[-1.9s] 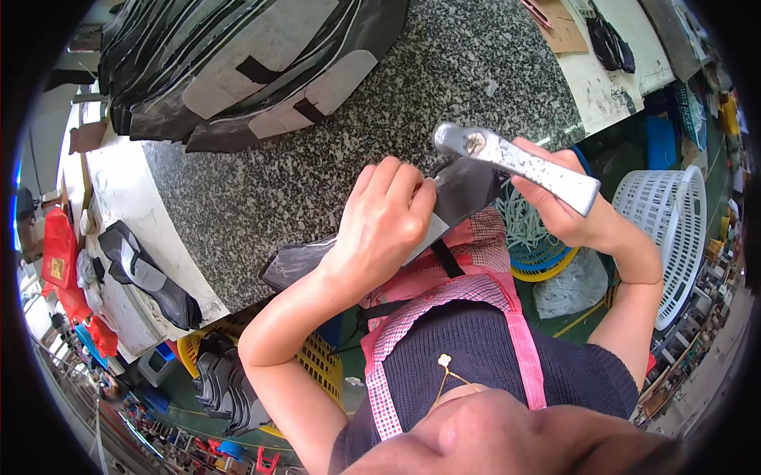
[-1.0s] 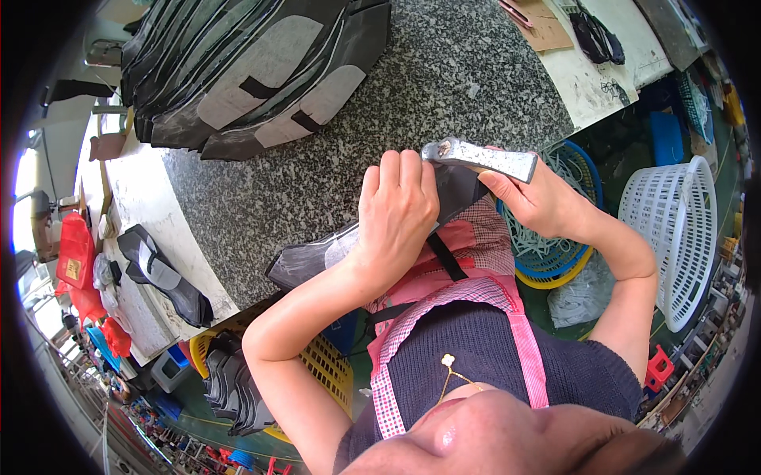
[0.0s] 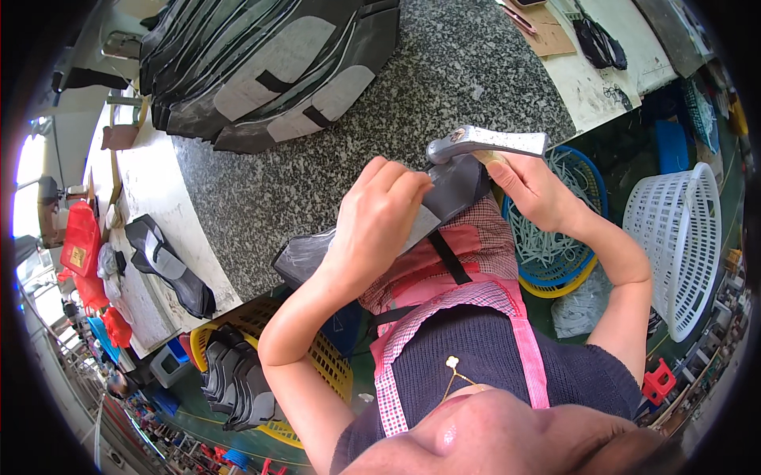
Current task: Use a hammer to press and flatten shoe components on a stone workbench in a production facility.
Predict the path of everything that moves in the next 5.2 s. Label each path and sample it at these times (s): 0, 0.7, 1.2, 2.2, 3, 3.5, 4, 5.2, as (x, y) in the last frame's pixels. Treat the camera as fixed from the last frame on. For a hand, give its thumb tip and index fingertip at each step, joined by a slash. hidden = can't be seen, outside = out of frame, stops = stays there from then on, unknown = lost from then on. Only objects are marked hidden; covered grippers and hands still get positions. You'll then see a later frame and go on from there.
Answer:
metal hammer with wooden handle: (490, 150) (459, 154) (458, 153) (495, 145) (521, 126) (510, 126) (460, 129) (473, 123)
black shoe upper with grey patch: (416, 223) (353, 211) (319, 181) (351, 183) stops
left hand: (425, 192)/(426, 185) (404, 191)/(408, 185) (402, 169)/(403, 166) (389, 257)/(393, 238) (364, 289)/(354, 272) (399, 322)/(384, 318) (401, 298)/(401, 290) (359, 234)/(353, 236)
right hand: (490, 165)/(469, 153) (479, 167)/(471, 171) (477, 166)/(470, 170) (490, 160)/(471, 150) (511, 144)/(514, 169) (501, 148)/(508, 174) (476, 152)/(476, 161) (486, 140)/(490, 170)

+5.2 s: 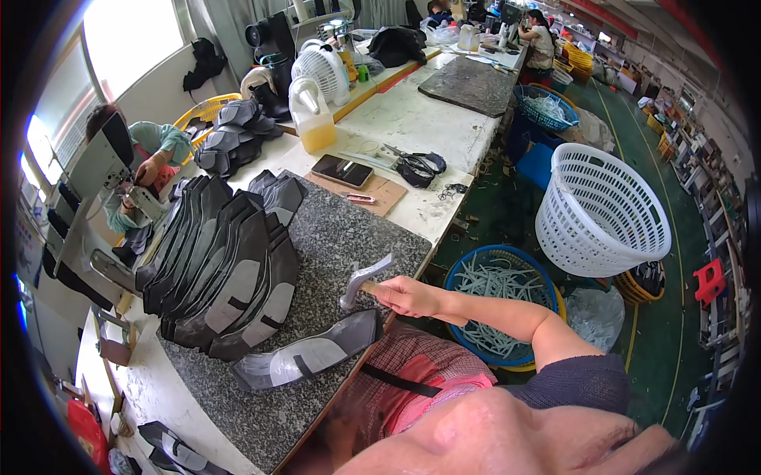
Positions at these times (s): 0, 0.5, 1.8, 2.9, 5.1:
metal hammer with wooden handle: (372, 286) (373, 289) (380, 260) stops
left hand: (354, 417)/(350, 421) (355, 428)/(352, 426) (299, 411)/(304, 424) (296, 410)/(299, 406) (393, 427)/(374, 409)
right hand: (375, 290)/(393, 306) (377, 298)/(390, 305) (438, 336)/(436, 332) (431, 348)/(429, 333) (452, 334)/(451, 330)

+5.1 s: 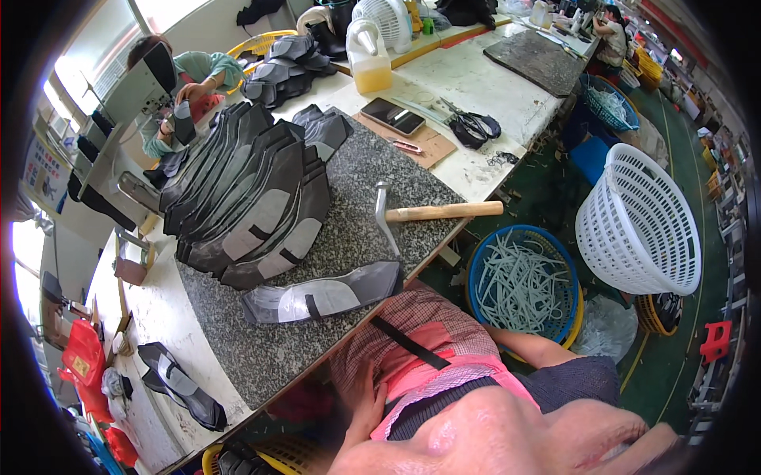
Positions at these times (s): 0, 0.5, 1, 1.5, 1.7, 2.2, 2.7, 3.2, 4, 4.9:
metal hammer with wooden handle: (417, 214) (417, 214) (417, 214) (417, 214) (417, 214) (417, 214) (417, 214) (412, 213) (435, 212) (422, 245)
black shoe upper with grey patch: (320, 297) (320, 297) (320, 297) (320, 297) (320, 297) (320, 297) (320, 297) (330, 299) (386, 299) (393, 296)
left hand: (388, 387)/(375, 365) (380, 393)/(348, 370) (344, 404)/(343, 399) (344, 392)/(341, 391) (348, 394)/(344, 394) (373, 394)/(374, 388) (357, 327)/(359, 318) (357, 278)/(351, 271) (391, 258)/(390, 255) (390, 276)/(390, 261)
right hand: (470, 306)/(470, 301) (475, 338)/(475, 329) (465, 329)/(462, 322) (461, 333)/(460, 328) (461, 335)/(458, 329) (463, 327)/(459, 321) (470, 270)/(467, 265) (415, 220)/(407, 201) (435, 217)/(435, 231) (430, 243)/(419, 241)

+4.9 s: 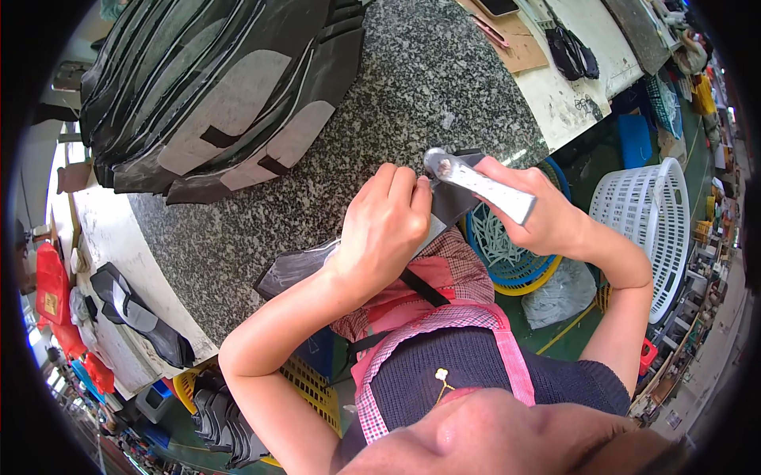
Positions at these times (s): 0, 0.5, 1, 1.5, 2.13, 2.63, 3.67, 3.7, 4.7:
metal hammer with wooden handle: (483, 186) (482, 168) (468, 202) (483, 182) (437, 190) (455, 173) (477, 193) (480, 185) (452, 232)
black shoe upper with grey patch: (416, 234) (403, 241) (393, 253) (407, 233) (393, 242) (412, 214) (425, 221) (425, 221) (418, 240)
left hand: (416, 204)/(424, 184) (408, 206)/(411, 193) (402, 210)/(405, 197) (393, 227)/(404, 204) (370, 235)/(378, 227) (395, 200)/(398, 187) (392, 224)/(398, 202) (390, 225)/(395, 207) (378, 258)/(379, 239)
right hand: (494, 188)/(479, 178) (491, 182)/(479, 168) (481, 215)/(470, 196) (483, 209)/(474, 184) (454, 208)/(465, 195) (471, 194)/(473, 173) (474, 206)/(463, 190) (474, 203)/(464, 188) (450, 239)/(435, 222)

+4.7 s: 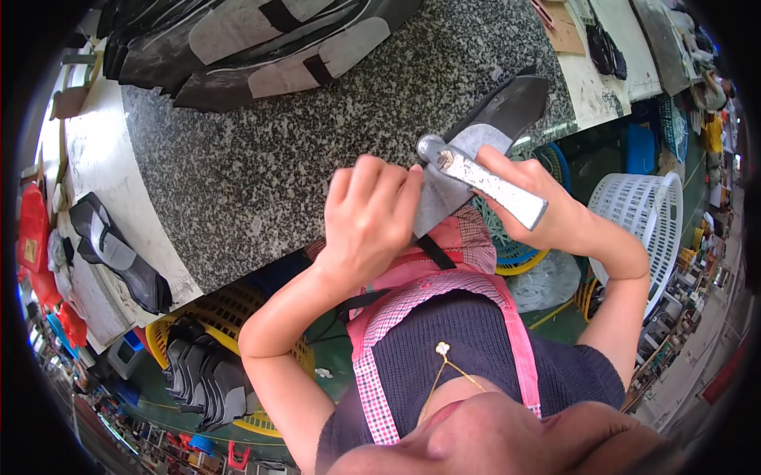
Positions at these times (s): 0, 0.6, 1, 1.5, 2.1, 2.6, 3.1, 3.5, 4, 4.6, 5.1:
metal hammer with wooden handle: (485, 182) (524, 137) (511, 159) (474, 179) (461, 208) (458, 203) (466, 206) (436, 190) (612, 113) (506, 59) (461, 2)
black shoe upper with grey patch: (448, 184) (468, 152) (472, 140) (468, 143) (469, 147) (466, 144) (467, 152) (454, 136) (249, 89) (128, 235) (128, 235)
left hand: (404, 196)/(411, 176) (414, 185)/(416, 166) (403, 194)/(405, 170) (386, 199)/(391, 176) (377, 209)/(376, 191) (378, 208)/(367, 200) (374, 221)/(371, 210) (406, 232)/(405, 210) (195, 260)/(176, 247) (260, 229)/(269, 222) (426, 223)/(444, 220)
right hand: (486, 185)/(472, 167) (502, 167)/(483, 138) (500, 181)/(491, 167) (486, 205)/(475, 172) (481, 221)/(472, 190) (460, 228)/(453, 197) (458, 225)/(453, 196) (447, 211)/(429, 187) (619, 125)/(575, 125) (515, 33)/(497, 54) outside

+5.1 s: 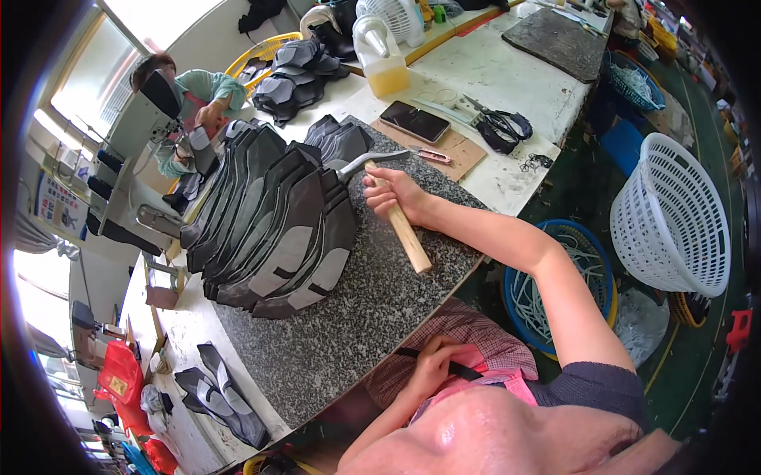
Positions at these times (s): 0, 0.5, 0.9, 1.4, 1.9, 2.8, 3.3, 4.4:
metal hammer with wooden handle: (385, 196) (384, 199) (391, 196) (382, 164) (264, 201) (297, 225) (472, 270) (450, 283)
black shoe upper with grey patch: (281, 261) (281, 261) (281, 261) (281, 261) (300, 243) (368, 380) (404, 348) (398, 351)
left hand: (455, 356)/(467, 348) (464, 340)/(476, 326) (457, 364)/(460, 348) (321, 307)/(307, 283) (300, 233)/(282, 234) (360, 368)/(360, 354) (410, 310)/(406, 289) (406, 301)/(405, 289)
right hand: (370, 170)/(374, 184) (368, 171)/(372, 185) (376, 169)/(379, 181) (363, 159)/(372, 167) (280, 217)/(270, 193) (300, 239)/(303, 224) (470, 283)/(463, 281) (455, 281)/(452, 282)

